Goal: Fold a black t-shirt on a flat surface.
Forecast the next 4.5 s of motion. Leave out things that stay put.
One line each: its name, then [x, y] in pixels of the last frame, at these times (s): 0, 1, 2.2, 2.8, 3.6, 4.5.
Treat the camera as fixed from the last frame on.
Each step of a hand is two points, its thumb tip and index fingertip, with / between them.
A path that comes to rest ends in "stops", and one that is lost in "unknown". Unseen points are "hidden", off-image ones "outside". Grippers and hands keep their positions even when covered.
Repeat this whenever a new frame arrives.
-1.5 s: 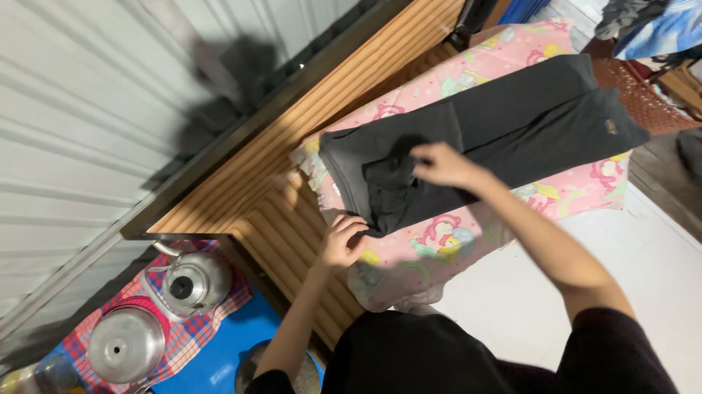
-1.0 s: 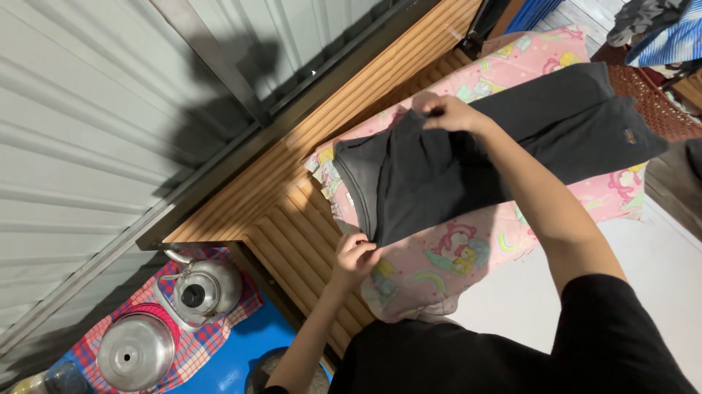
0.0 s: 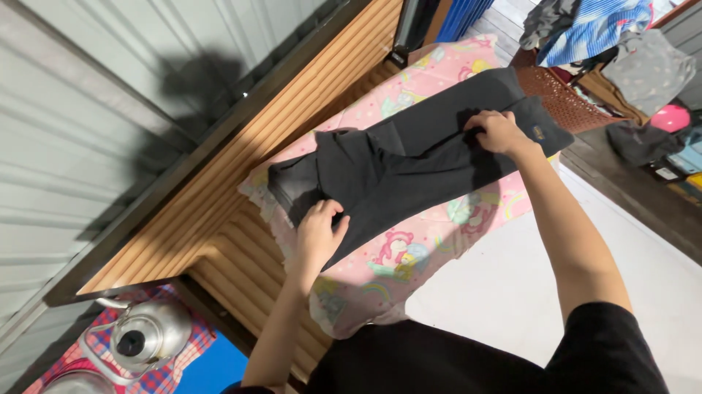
black t-shirt: [417, 162] [407, 163] [407, 159] [399, 170] [406, 168] [408, 166]
left hand: [347, 216]/[339, 211] [393, 163]/[389, 148] [320, 249]/[311, 220] [353, 252]/[358, 236] [401, 210]/[394, 177] [436, 200]/[422, 159]
right hand: [480, 138]/[467, 130] [515, 105]/[514, 85] [375, 244]/[364, 233] [412, 216]/[408, 205] [443, 180]/[447, 149] [524, 124]/[534, 108]

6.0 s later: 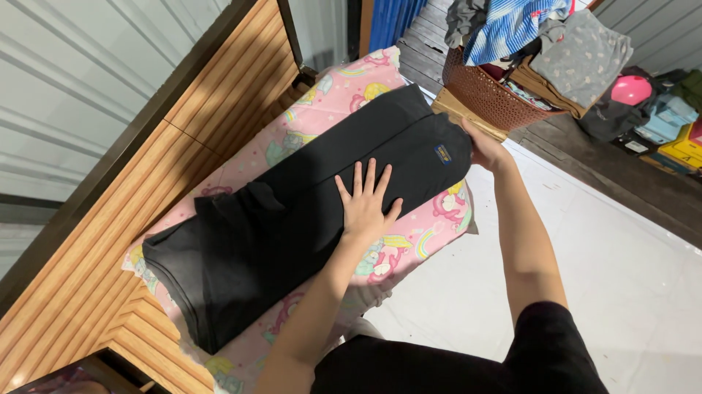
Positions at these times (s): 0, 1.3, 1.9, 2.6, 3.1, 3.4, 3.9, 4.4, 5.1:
black t-shirt: [316, 210] [315, 212] [310, 211] [304, 213] stops
left hand: [399, 201]/[388, 165] [399, 202]/[385, 165] [399, 202]/[385, 164] [399, 202]/[384, 164] [343, 214]/[331, 184] [322, 246]/[311, 213] [249, 311]/[229, 280] [215, 359]/[198, 352] [220, 350]/[211, 341]
right hand: [465, 119]/[449, 130] [458, 135]/[455, 141] [474, 136]/[461, 158] [446, 150]/[450, 131] [407, 184]/[412, 150] [380, 179]/[396, 146] [297, 226]/[307, 190] [274, 276]/[281, 236] [233, 266]/[228, 258]

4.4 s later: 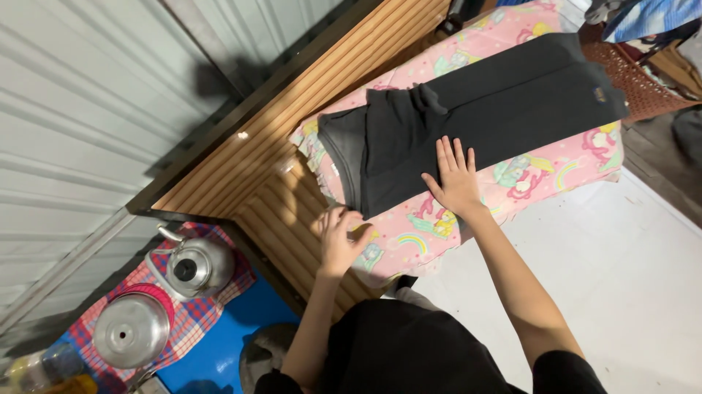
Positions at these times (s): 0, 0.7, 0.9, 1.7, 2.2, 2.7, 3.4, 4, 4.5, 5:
left hand: [371, 226]/[358, 216] [370, 223]/[364, 214] [368, 224]/[364, 217] [368, 130]/[367, 127] [384, 104]/[378, 94] [396, 98]/[388, 78] [376, 197]/[378, 185] [374, 199]/[378, 193] [402, 143]/[399, 124] [402, 141]/[400, 119]
right hand: [424, 175]/[440, 140] [401, 153]/[398, 144] [389, 136]/[374, 128] [451, 95]/[455, 91] [435, 99]/[442, 94] [412, 110]/[408, 70] [468, 151]/[479, 142] [461, 123]/[467, 118] [430, 121]/[436, 108] [439, 117]/[451, 107]

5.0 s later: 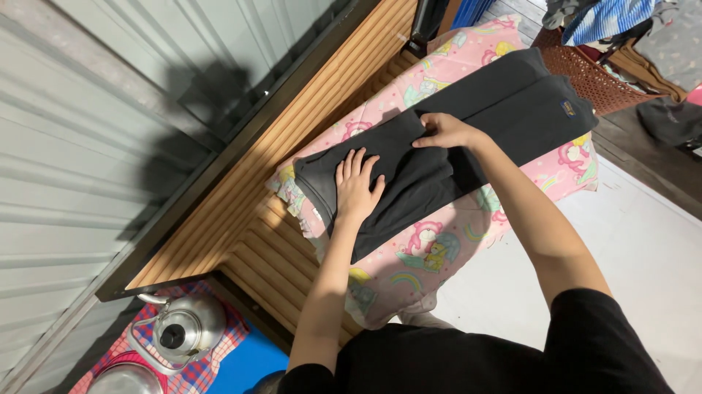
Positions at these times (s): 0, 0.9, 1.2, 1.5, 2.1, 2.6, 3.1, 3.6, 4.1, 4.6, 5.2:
black t-shirt: [443, 149] [441, 159] [442, 163] [443, 162] [438, 168] [438, 168] [437, 167] [439, 165] [450, 159] stops
left hand: [381, 177]/[376, 156] [401, 147]/[402, 131] [415, 133]/[412, 122] [411, 128]/[414, 118] [429, 177]/[426, 168] [431, 154]/[427, 142] [409, 131]/[403, 126] [412, 122]/[408, 115] [381, 224]/[373, 212] [358, 249]/[360, 240] [357, 251]/[358, 245]
right hand: [415, 145]/[425, 133] [448, 176]/[448, 162] [459, 191]/[451, 173] [459, 194]/[454, 180] [456, 199]/[449, 186] [455, 196]/[448, 184] [456, 181]/[447, 170] [452, 175]/[446, 165] [444, 180]/[456, 179] [445, 196]/[461, 176] [425, 152]/[430, 132]

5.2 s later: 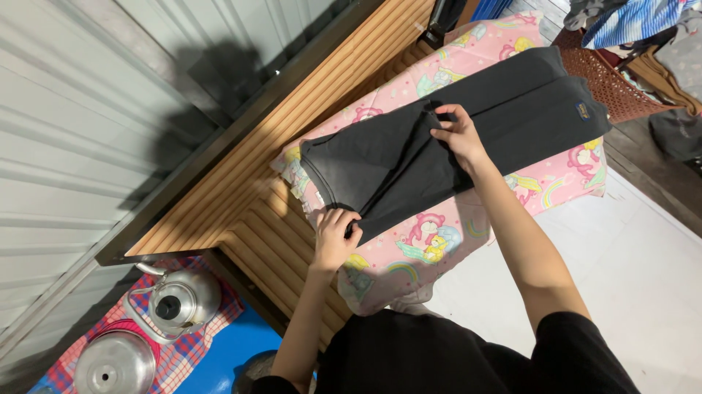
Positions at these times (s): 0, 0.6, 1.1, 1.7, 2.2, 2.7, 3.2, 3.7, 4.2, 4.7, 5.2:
left hand: [355, 224]/[357, 218] [366, 209]/[361, 202] [356, 205]/[349, 195] [355, 223]/[357, 214] [351, 224]/[352, 216] [363, 212]/[363, 199] [386, 215]/[395, 200] [361, 227]/[360, 212] [362, 221]/[358, 221] [392, 187]/[391, 175] [422, 162]/[409, 128]
right hand: [431, 132]/[437, 112] [432, 141]/[439, 128] [381, 119]/[374, 103] [457, 173]/[456, 143] [424, 127]/[437, 125] [423, 151]/[422, 130] [431, 147]/[433, 119] [397, 219]/[398, 206] [417, 196]/[414, 186] [453, 177]/[461, 147] [456, 163]/[467, 134]

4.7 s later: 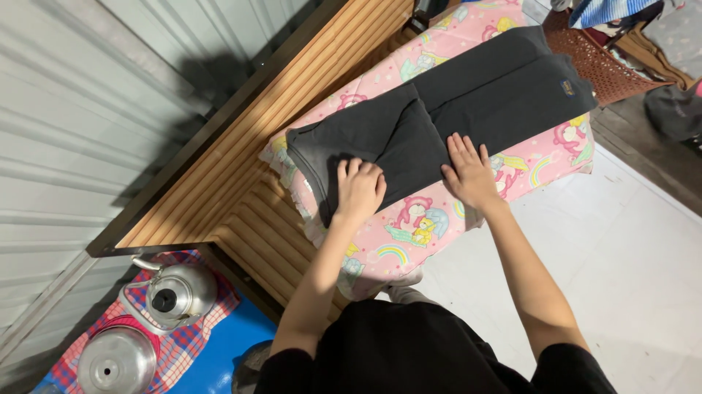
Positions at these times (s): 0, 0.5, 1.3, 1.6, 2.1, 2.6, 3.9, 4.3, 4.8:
black t-shirt: [437, 123] [437, 123] [435, 129] [433, 128] [438, 130] [439, 134] [421, 141] stops
left hand: [383, 178]/[382, 167] [412, 152]/[397, 118] [429, 130]/[419, 113] [426, 127]/[428, 112] [427, 129]/[421, 107] [438, 155]/[428, 121] [505, 174]/[503, 137] [537, 148]/[540, 111] [564, 117]/[571, 86]
right hand: [444, 166]/[450, 135] [447, 151]/[456, 122] [451, 153]/[438, 130] [450, 152]/[437, 129] [455, 142]/[458, 107] [472, 132]/[478, 100] [590, 111]/[596, 112] [586, 94]/[573, 98] [576, 86]/[562, 92]

